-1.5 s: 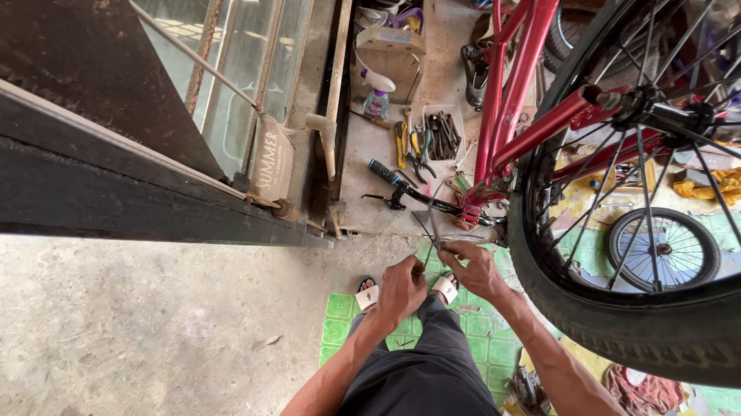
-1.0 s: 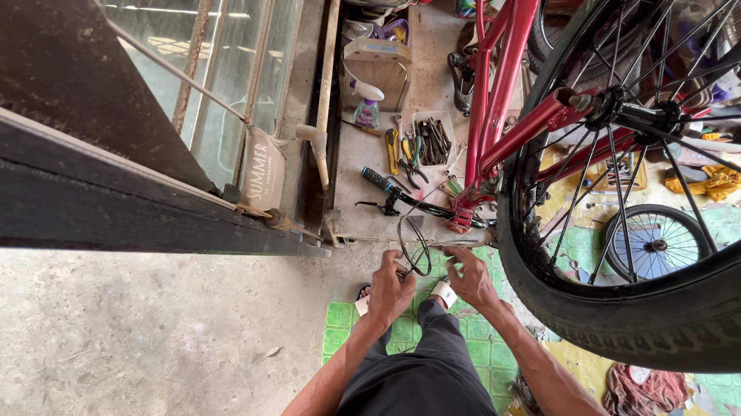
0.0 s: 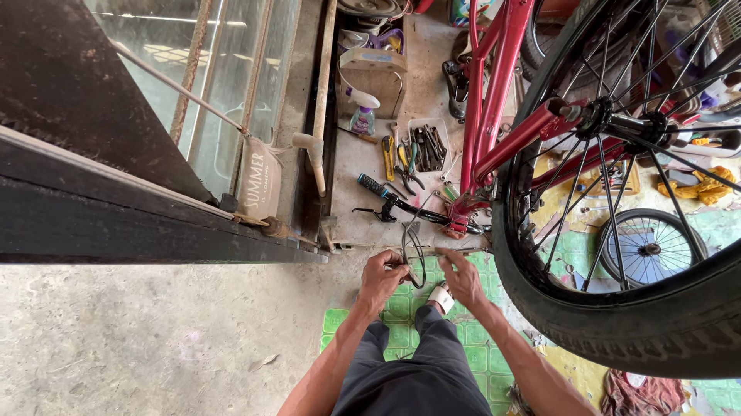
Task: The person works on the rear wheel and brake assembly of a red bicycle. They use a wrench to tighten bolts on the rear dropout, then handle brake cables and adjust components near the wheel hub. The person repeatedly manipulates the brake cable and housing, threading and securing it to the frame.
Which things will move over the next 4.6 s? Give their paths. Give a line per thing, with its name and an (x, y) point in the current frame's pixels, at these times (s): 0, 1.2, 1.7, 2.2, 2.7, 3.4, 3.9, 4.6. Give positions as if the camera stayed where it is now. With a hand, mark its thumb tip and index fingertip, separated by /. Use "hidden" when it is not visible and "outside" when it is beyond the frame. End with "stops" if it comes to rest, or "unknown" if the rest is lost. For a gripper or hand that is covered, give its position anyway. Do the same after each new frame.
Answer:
black brake cable with metal caliper: (413, 257) (458, 236) (459, 235) (453, 239) (455, 234) (445, 253) stops
left hand: (408, 267)/(406, 267) (465, 221)/(462, 221) (457, 226)/(459, 221) (439, 221)/(440, 218) (453, 209)/(447, 205) (450, 224)/(451, 218) (452, 213)/(457, 211) (446, 214)/(451, 210)
right hand: (441, 258)/(437, 247) (476, 233)/(470, 225) (474, 224)/(473, 219) (473, 221)/(471, 217) (469, 217)/(467, 214) (456, 226)/(457, 220) (457, 222)/(460, 213) (470, 213)/(468, 210)

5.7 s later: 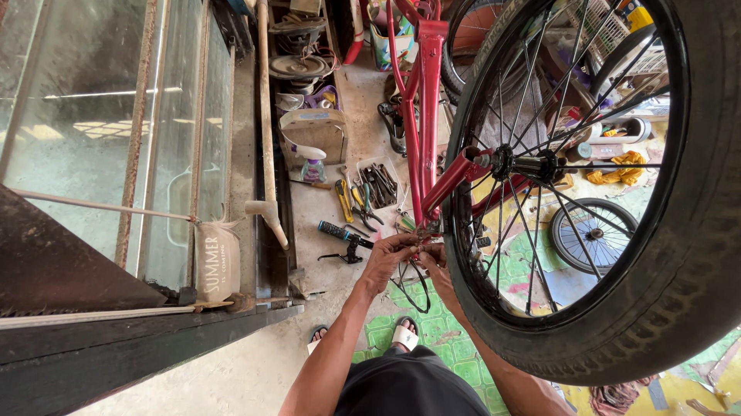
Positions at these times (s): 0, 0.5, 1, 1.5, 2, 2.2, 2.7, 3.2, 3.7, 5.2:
black brake cable with metal caliper: (415, 283) (415, 282) (411, 286) (414, 282) (410, 284) (405, 285) (401, 289) stops
left hand: (416, 248)/(420, 238) (415, 244)/(419, 237) (410, 250)/(411, 247) (414, 245)/(416, 240) (404, 244)/(409, 247) (392, 255)/(394, 262) (389, 266)/(393, 272) (395, 267)/(395, 262) (401, 275)/(401, 273) (392, 271)/(395, 270)
right hand: (423, 259)/(425, 254) (421, 256)/(422, 250) (416, 255)/(414, 252) (420, 251)/(420, 255) (418, 254)/(419, 256) (417, 258)/(416, 260) (404, 281)/(403, 273) (408, 288)/(406, 287) (414, 279)/(414, 276) (423, 270)/(422, 276)

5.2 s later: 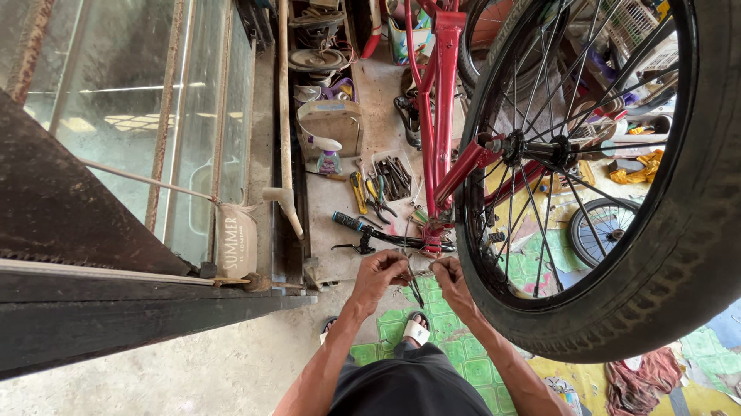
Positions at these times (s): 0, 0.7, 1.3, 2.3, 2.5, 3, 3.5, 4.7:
black brake cable with metal caliper: (415, 283) (419, 284) (415, 285) (408, 269) (410, 271) (410, 270) (410, 282) (417, 285)
left hand: (404, 262)/(407, 261) (411, 258)/(418, 258) (410, 275)/(409, 271) (389, 267)/(389, 268) (385, 269)/(386, 272) (395, 270)/(388, 270) (402, 249)/(404, 239) (424, 254)/(420, 249)
right hand: (434, 262)/(433, 268) (429, 269)/(425, 267) (428, 260)/(421, 261) (433, 267)/(430, 252) (426, 286)/(428, 267) (419, 277)/(417, 257) (414, 284)/(405, 271) (439, 237)/(443, 243)

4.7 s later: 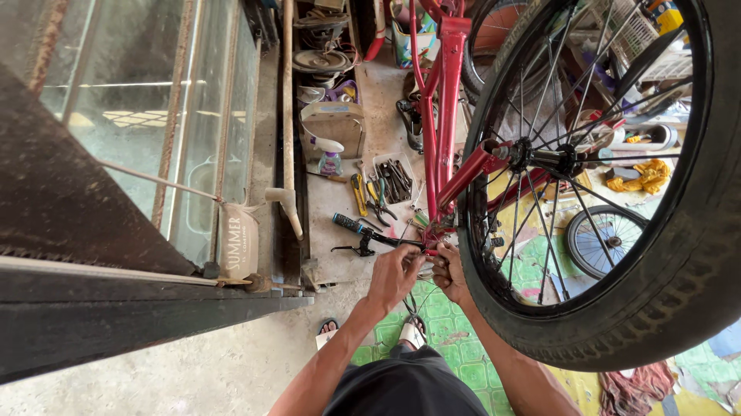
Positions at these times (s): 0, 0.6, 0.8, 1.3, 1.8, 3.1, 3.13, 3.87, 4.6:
black brake cable with metal caliper: (415, 289) (413, 290) (414, 290) (405, 293) (408, 282) (427, 287) (427, 287) (416, 262) (409, 249)
left hand: (423, 258)/(419, 253) (428, 235)/(427, 229) (433, 230)/(429, 227) (427, 232)/(428, 229) (427, 228)/(429, 225) (417, 223)/(419, 220) (415, 222)/(417, 219) (405, 206)/(407, 205) (381, 190)/(380, 188)
right hand: (437, 242)/(442, 247) (435, 239)/(436, 241) (433, 237)/(434, 240) (409, 295)/(407, 275) (415, 313)/(408, 306) (451, 276)/(447, 280) (449, 274)/(446, 279) (431, 276)/(425, 264) (423, 246)/(426, 251)

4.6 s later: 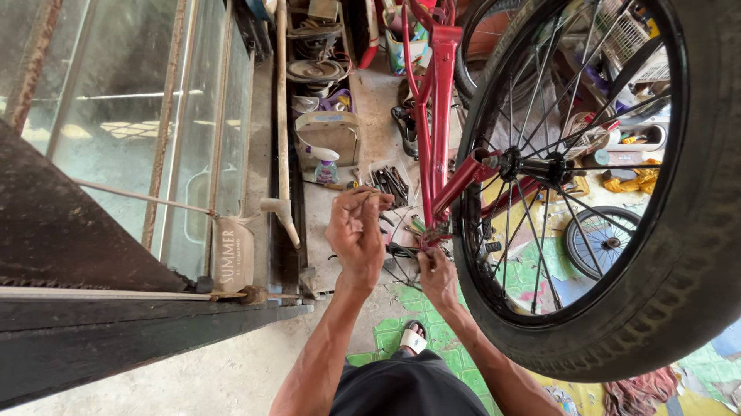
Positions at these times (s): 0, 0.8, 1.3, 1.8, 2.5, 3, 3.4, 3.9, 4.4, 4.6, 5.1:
black brake cable with metal caliper: (405, 257) (426, 254) (429, 258) (428, 255) (428, 248) (427, 248) (437, 256) (435, 249) (433, 243) (429, 245) (421, 259)
left hand: (374, 199)/(374, 197) (418, 236)/(414, 233) (423, 265)/(419, 260) (422, 259)/(420, 254) (417, 228)/(415, 224) (414, 223)/(414, 219) (437, 226)/(435, 222) (451, 230)/(450, 225) (422, 222)/(421, 218) (411, 224)/(410, 219) (410, 248)/(408, 242)
right hand: (421, 253)/(423, 257) (427, 246)/(429, 242) (423, 247)/(426, 232) (420, 242)/(424, 233) (422, 248)/(425, 242) (428, 242)/(429, 235) (426, 241)/(430, 227) (424, 243)/(421, 230) (432, 246)/(430, 237) stops

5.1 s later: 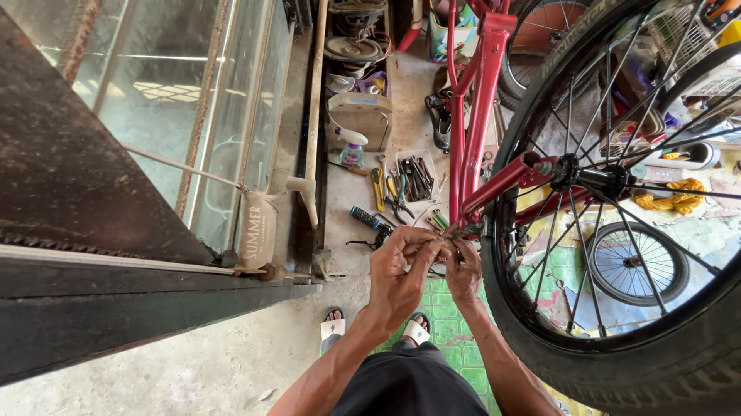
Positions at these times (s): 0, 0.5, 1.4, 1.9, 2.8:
black brake cable with metal caliper: (442, 257) (438, 260) (431, 270) stops
left hand: (436, 246)/(434, 240) (430, 243)/(429, 239) (416, 274)/(406, 267) (396, 275)/(375, 227) (404, 314)/(400, 276)
right hand: (451, 246)/(453, 236) (449, 242)/(449, 236) (436, 259)/(440, 250) (450, 269)/(451, 261) (460, 318)/(460, 315)

